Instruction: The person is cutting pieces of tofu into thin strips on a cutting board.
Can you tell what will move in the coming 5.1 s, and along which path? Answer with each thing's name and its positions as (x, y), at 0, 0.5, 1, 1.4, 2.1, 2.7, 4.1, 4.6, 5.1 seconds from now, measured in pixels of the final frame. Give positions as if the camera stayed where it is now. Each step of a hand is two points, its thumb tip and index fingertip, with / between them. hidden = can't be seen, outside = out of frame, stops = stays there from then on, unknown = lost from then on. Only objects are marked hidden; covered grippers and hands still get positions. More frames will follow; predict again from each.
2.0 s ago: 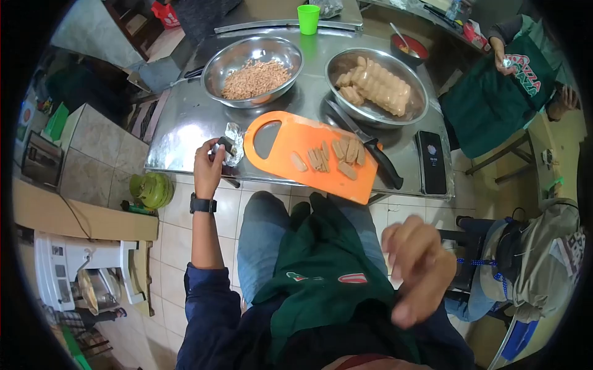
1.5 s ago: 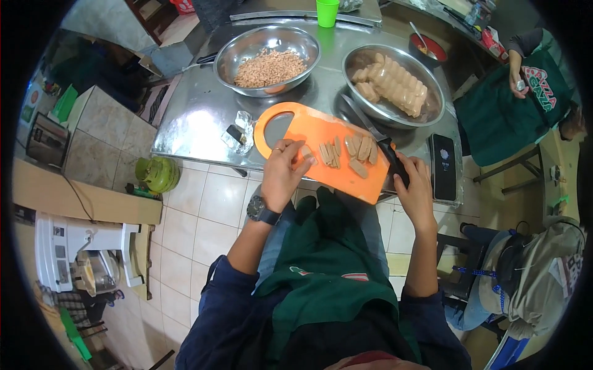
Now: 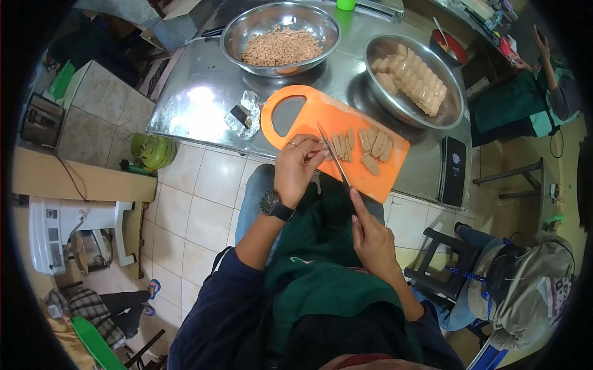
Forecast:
black-handled knife: (347, 184) (346, 185) (352, 194) (349, 198) (348, 194) (352, 203) (388, 198) (394, 199) (397, 198)
tofu piece: (370, 164) (370, 164) (370, 164) (370, 164) (370, 164) (370, 164) (370, 164) (373, 169) (354, 164)
left hand: (324, 154)/(319, 146) (322, 155)/(317, 148) (323, 155)/(319, 148) (322, 159)/(320, 150) (320, 158)/(318, 154) (319, 157)/(316, 153) (351, 163)/(355, 133) (365, 177)/(373, 161) (356, 168)/(364, 160)
right hand: (352, 221)/(355, 190) (353, 222)/(354, 193) (357, 229)/(361, 200) (356, 235)/(355, 206) (354, 227)/(357, 198) (355, 237)/(357, 209) (389, 235)/(395, 209) (392, 235)/(399, 209) (395, 235)/(404, 209)

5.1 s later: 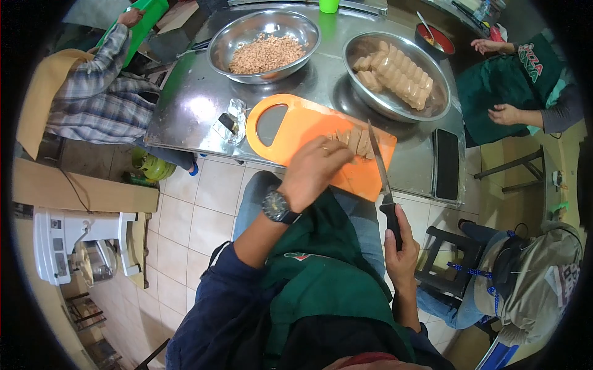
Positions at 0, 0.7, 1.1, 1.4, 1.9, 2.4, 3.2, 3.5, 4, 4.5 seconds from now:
black-handled knife: (386, 194) (345, 200) (346, 199) (337, 188) (342, 190) (340, 191) (383, 191) (383, 183) (386, 185) (382, 192)
tofu piece: (341, 162) (314, 157) (314, 154) (312, 156) (312, 155) (313, 156) hidden hidden hidden hidden
left hand: (343, 167)/(350, 158) (312, 166)/(308, 151) (313, 162)/(309, 151) (313, 163)/(309, 154) (308, 161)/(306, 154) (311, 162)/(309, 156) (327, 154)/(325, 147) (349, 148)/(343, 125) (351, 133)/(347, 130) (329, 132)/(328, 119)
right hand: (388, 233)/(397, 206) (353, 233)/(356, 203) (355, 233)/(354, 205) (348, 222)/(341, 194) (355, 225)/(350, 197) (352, 227)/(347, 198) (383, 226)/(387, 200) (389, 215)/(396, 188) (391, 218)/(399, 191) (383, 226)/(390, 200)

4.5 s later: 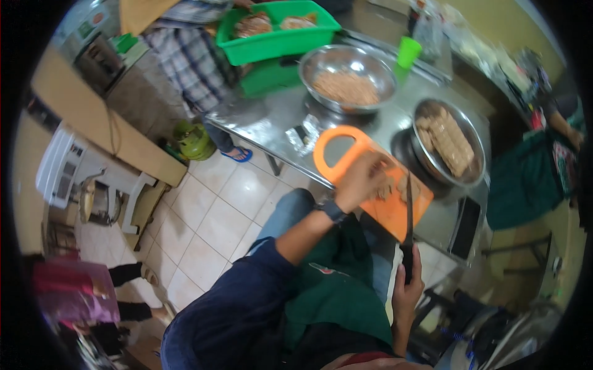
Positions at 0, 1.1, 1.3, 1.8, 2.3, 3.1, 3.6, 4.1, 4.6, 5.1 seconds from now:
black-handled knife: (409, 238) (374, 228) (373, 221) (375, 222) (373, 225) (396, 234) (404, 236) (372, 229) stops
left hand: (382, 175)/(384, 164) (359, 191)/(358, 176) (360, 191)/(359, 177) (358, 190)/(357, 178) (360, 191)/(358, 185) (369, 187)/(366, 179) (378, 189)/(374, 182) (354, 184)/(354, 177) (352, 185)/(352, 173) (350, 183)/(346, 174)
right hand: (400, 267)/(414, 246) (370, 262)/(379, 235) (369, 258)/(376, 229) (372, 255)/(380, 228) (372, 259)/(379, 231) (389, 265)/(402, 240) (396, 266)/(412, 242) (370, 260)/(382, 235) (368, 264)/(381, 237) (365, 264)/(378, 236)

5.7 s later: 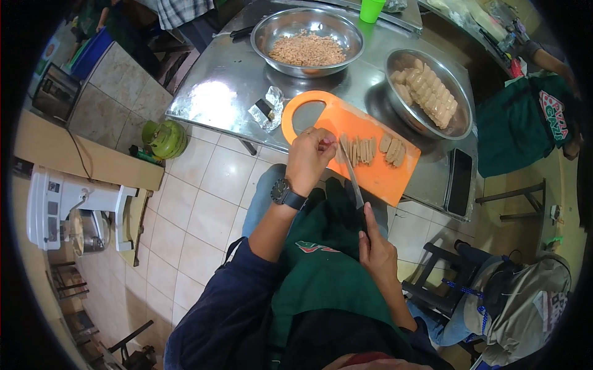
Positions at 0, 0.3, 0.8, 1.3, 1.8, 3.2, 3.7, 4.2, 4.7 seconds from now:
black-handled knife: (359, 199) (362, 197) (360, 197) (353, 191) (358, 193) (419, 204) (415, 204) (390, 203) (382, 196)
tofu piece: (393, 150) (393, 150) (393, 150) (393, 150) (393, 150) (393, 146) (349, 123) (339, 146) (339, 153)
left hand: (334, 146)/(331, 140) (335, 150)/(332, 145) (334, 151)/(330, 147) (333, 154)/(331, 149) (331, 152)/(329, 147) (395, 150)/(391, 141) (348, 134)/(347, 126) (339, 149)/(337, 138) (312, 139)/(306, 119)
right hand: (361, 235)/(370, 204) (363, 233)/(369, 202) (362, 233)/(366, 203) (356, 227)/(361, 197) (362, 231)/(368, 202) (410, 237)/(425, 212) (406, 235)/(421, 211) (387, 236)/(400, 209) (382, 228)/(390, 201)

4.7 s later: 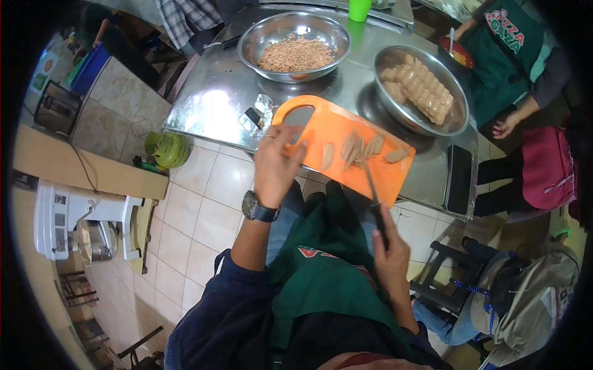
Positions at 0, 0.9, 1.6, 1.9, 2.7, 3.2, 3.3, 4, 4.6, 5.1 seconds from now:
black-handled knife: (375, 199) (409, 134) (411, 142) stops
chocolate-topped cake in foil: (256, 116) (251, 139) (343, 202) (345, 203) (334, 230) (331, 231) (329, 237) (330, 253) (325, 239) (319, 235)
left hand: (302, 145)/(295, 125) (258, 161)/(240, 127) (331, 232)/(324, 170) (322, 218)/(317, 164) (297, 195)/(335, 194) (330, 236)/(335, 199) (331, 239)/(335, 203) (328, 246)/(337, 222) (319, 236)/(333, 213) (317, 234)/(327, 208)
right hand: (377, 232)/(385, 204) (425, 168)/(428, 146) (348, 211)/(376, 158) (369, 202)/(381, 171) (346, 232)/(350, 188) (340, 237)/(357, 192) (340, 241)/(355, 197) (345, 254)/(350, 224) (340, 243)/(345, 216) (336, 238)/(340, 213)

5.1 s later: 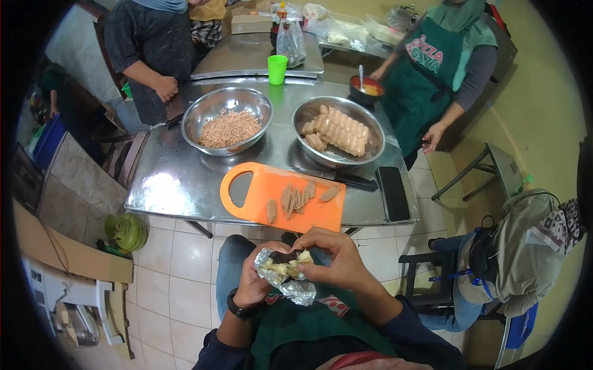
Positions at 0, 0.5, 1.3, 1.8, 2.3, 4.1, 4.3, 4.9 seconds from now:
black-handled knife: (336, 177) (336, 177) (336, 177) (336, 177) (336, 177) (336, 179) (345, 183) (341, 212)
chocolate-topped cake in foil: (281, 270) (278, 267) (271, 266) (261, 267) (238, 249) (204, 190) stops
bite-size chunk of cake: (305, 258) (301, 257) (319, 238) (342, 340) hidden hidden hidden hidden
left hand: (280, 272)/(282, 250) (279, 268)/(281, 248) (276, 272)/(269, 245) (266, 269)/(257, 248) (240, 256)/(227, 232) (193, 207)/(192, 188) (201, 209)/(194, 191) (274, 214)/(268, 201)
right hand: (295, 269)/(292, 248) (301, 273)/(293, 240) (316, 257)/(309, 227) (365, 339)/(353, 335) (390, 348)/(422, 317) (360, 197)/(351, 178) (371, 208)/(362, 185) (352, 242)/(349, 217)

